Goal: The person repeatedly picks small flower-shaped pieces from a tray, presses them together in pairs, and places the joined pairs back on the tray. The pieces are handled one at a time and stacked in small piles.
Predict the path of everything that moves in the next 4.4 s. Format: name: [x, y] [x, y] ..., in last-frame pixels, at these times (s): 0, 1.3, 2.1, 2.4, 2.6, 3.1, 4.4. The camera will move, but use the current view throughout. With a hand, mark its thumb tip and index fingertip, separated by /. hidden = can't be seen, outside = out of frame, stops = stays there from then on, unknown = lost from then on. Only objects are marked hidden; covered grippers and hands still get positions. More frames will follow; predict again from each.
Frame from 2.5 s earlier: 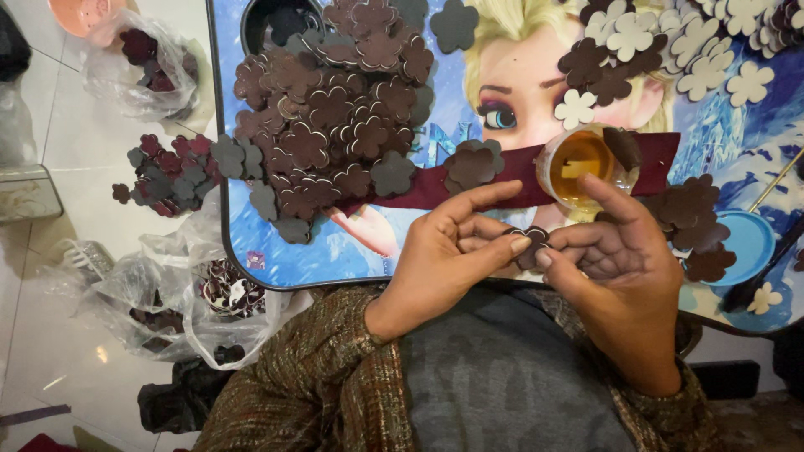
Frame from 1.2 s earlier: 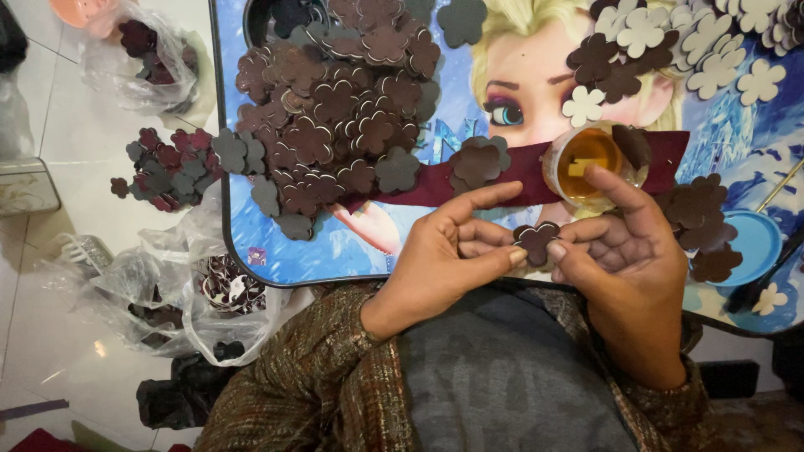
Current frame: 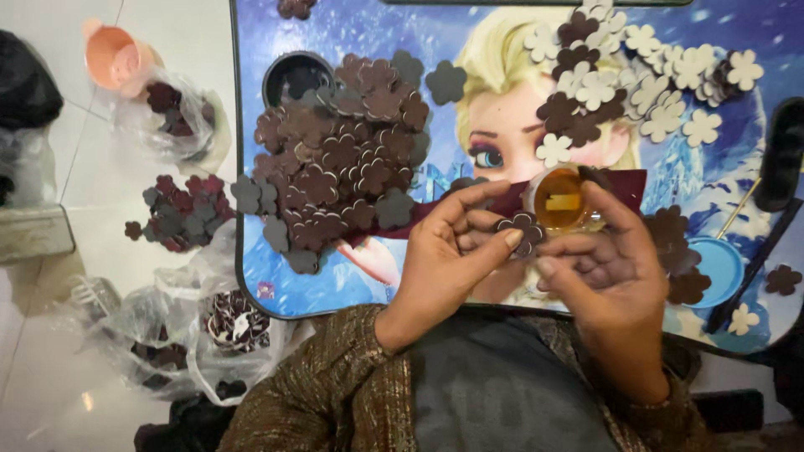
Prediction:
brown flower piece: [521, 235] [508, 264] [496, 276] [501, 279] [502, 273] hidden hidden
brown flower piece with white backing: hidden hidden hidden [502, 287] [594, 307] [786, 328] outside
left hand: [511, 239]/[504, 188] [504, 274]/[505, 221] [479, 264]/[490, 236] [476, 265]/[487, 244] [479, 262]/[484, 240] [573, 284]/[583, 258] [634, 300]/[662, 292]
right hand: [550, 265]/[589, 190] [528, 280]/[592, 225] [517, 279]/[538, 267] [520, 284]/[555, 267] [578, 296]/[630, 284] [797, 356]/[801, 349] [799, 350]/outside

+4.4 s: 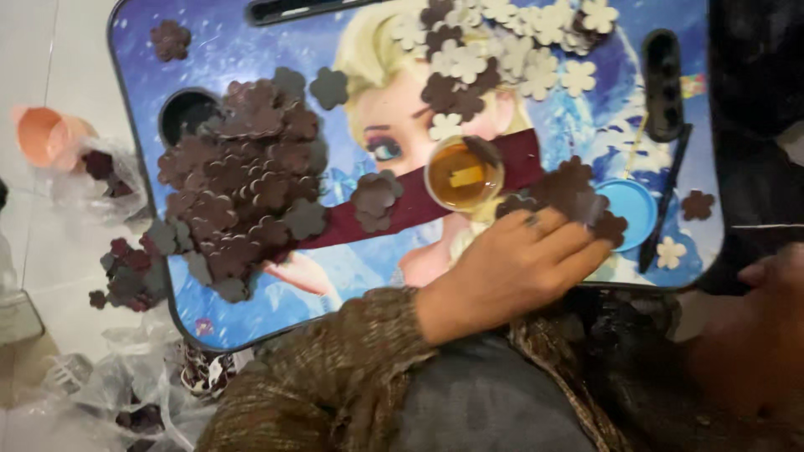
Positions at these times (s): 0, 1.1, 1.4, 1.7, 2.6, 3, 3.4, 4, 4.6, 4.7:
brown flower piece: hidden [491, 266] [457, 270] [453, 266] [477, 285] [475, 295] [476, 295] [475, 291] stops
brown flower piece with white backing: [766, 231] [602, 263] [520, 270] [513, 264] [479, 287] hidden hidden hidden hidden hidden
left hand: [576, 260]/[598, 245] [466, 260]/[471, 222] [440, 276]/[441, 222] [445, 289]/[437, 218] [452, 283]/[456, 228] [451, 293]/[456, 228] [461, 298]/[454, 226] [461, 300]/[448, 223] stops
right hand: [759, 275]/[765, 265] [628, 263]/[701, 194] [544, 265]/[590, 189] [535, 258]/[582, 182] [499, 279]/[526, 185] [495, 289]/[516, 192] [495, 290]/[515, 193] [500, 292]/[528, 197] stops

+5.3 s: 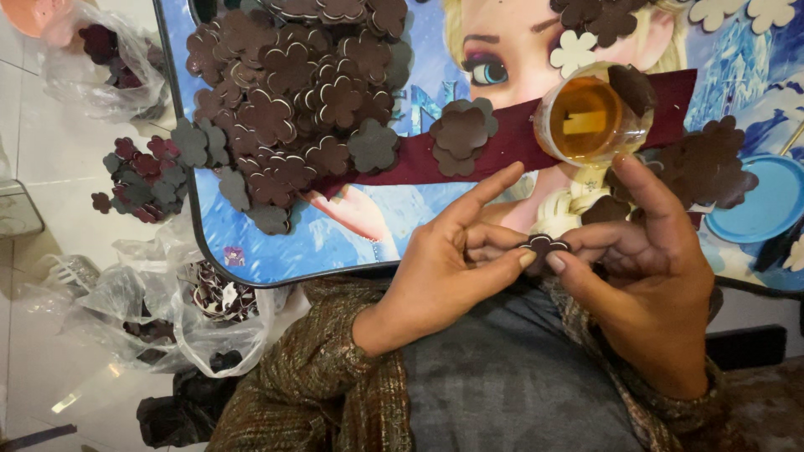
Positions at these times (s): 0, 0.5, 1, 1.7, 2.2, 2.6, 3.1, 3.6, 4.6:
brown flower piece: [543, 252] [568, 236] [569, 242] [579, 233] [576, 232] [569, 232] [561, 235] [560, 236] [552, 235]
left hand: [524, 261]/[515, 166] [541, 254]/[511, 146] [541, 250]/[514, 142] [542, 251]/[503, 138] [540, 244]/[505, 141] [538, 244]/[509, 145] [542, 244]/[514, 144] [541, 243]/[514, 147] [549, 256]/[522, 148]
right hand: [564, 261]/[626, 157] [581, 246]/[663, 155] [586, 247]/[659, 149] [588, 242]/[666, 155] [588, 242]/[658, 157] [582, 243]/[653, 162] [595, 241]/[666, 158] [578, 249]/[659, 153] [575, 250]/[647, 154]

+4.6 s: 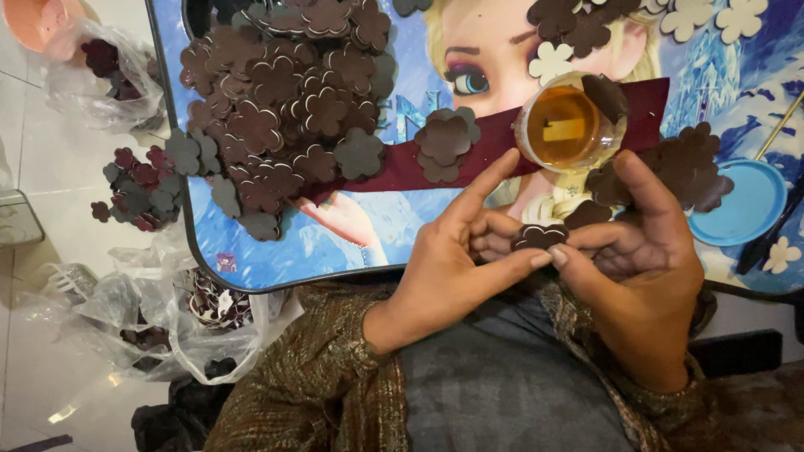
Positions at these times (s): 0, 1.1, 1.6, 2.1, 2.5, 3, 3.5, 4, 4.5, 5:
brown flower piece: [540, 240] [553, 257] hidden hidden hidden hidden hidden hidden hidden hidden
white flower piece: hidden hidden hidden [667, 11] [667, 11] [676, 17] [660, 37] [652, 37] [532, 229] [510, 195]
left hand: [536, 260]/[509, 154] [538, 277]/[534, 189] [365, 63]/[358, 13] [441, 178]/[436, 136] [471, 196]/[474, 157] [473, 196]/[479, 159] [474, 194]/[480, 160] [474, 194]/[478, 158] [512, 242]/[519, 194] [488, 199]/[500, 171]
right hand: [563, 254]/[630, 160] [581, 253]/[635, 159] [641, 211]/[736, 119] [662, 47]/outside [664, 37]/outside [675, 28]/outside [696, 53]/outside [652, 59]/outside [562, 241]/[618, 118] [530, 178]/[567, 132]

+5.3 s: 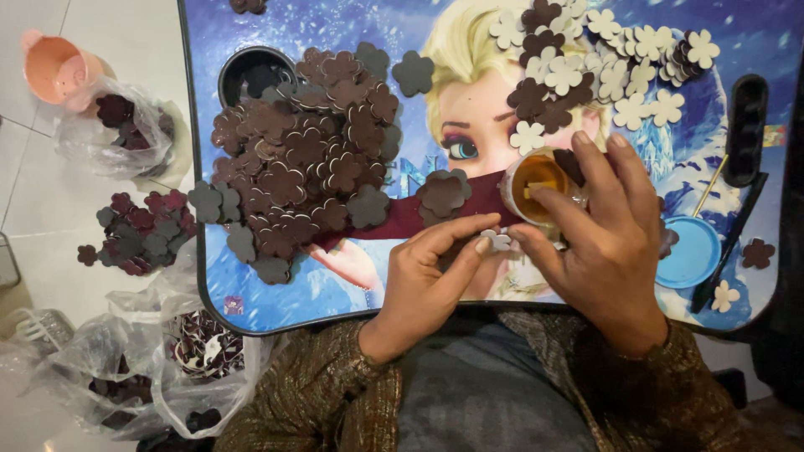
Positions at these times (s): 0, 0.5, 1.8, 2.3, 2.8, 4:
white flower piece: [498, 240] [492, 232] [511, 264] [521, 299] [541, 284] hidden
brown flower piece: [445, 192] [445, 192] [445, 192] [445, 192] [446, 193] [530, 298]
left hand: [482, 244]/[489, 218] [476, 235]/[477, 189] [484, 265]/[487, 214] [496, 284]/[509, 237] [446, 200]/[445, 175] [504, 293]/[525, 277]
right hand: [515, 228]/[542, 190] [525, 273]/[556, 245] [578, 269]/[573, 255] [541, 300]/[578, 251] [552, 293]/[592, 247] [551, 297]/[575, 220]

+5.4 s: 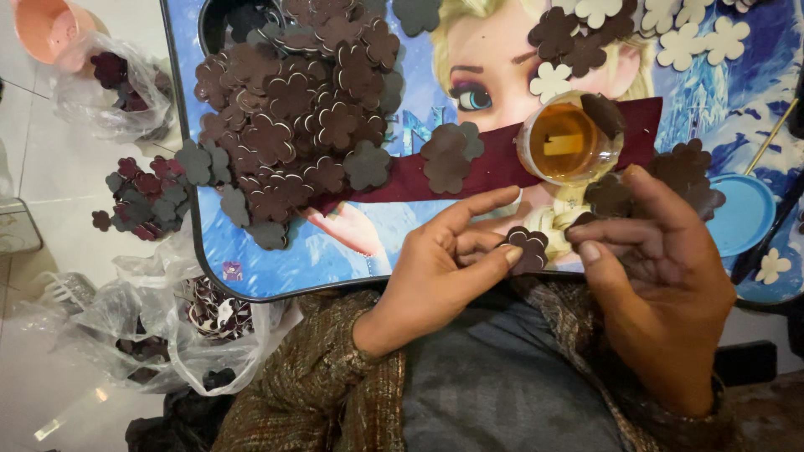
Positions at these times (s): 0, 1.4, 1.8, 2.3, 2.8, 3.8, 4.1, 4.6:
brown flower piece: [525, 249] [529, 252] [537, 248] [539, 238] [534, 245] [533, 245] [541, 248] [543, 249]
left hand: [511, 258]/[514, 195] [509, 260]/[502, 181] [517, 269]/[495, 169] [516, 254]/[466, 149] [516, 250]/[474, 151] [520, 253]/[484, 154] [510, 238]/[479, 153] [518, 260]/[488, 159]
right hand: [585, 248]/[633, 170] [553, 260]/[594, 172] [558, 254]/[598, 169] [558, 256]/[597, 172] [584, 246]/[626, 167] [546, 260]/[595, 169] [555, 250]/[604, 164] [562, 246]/[612, 160]

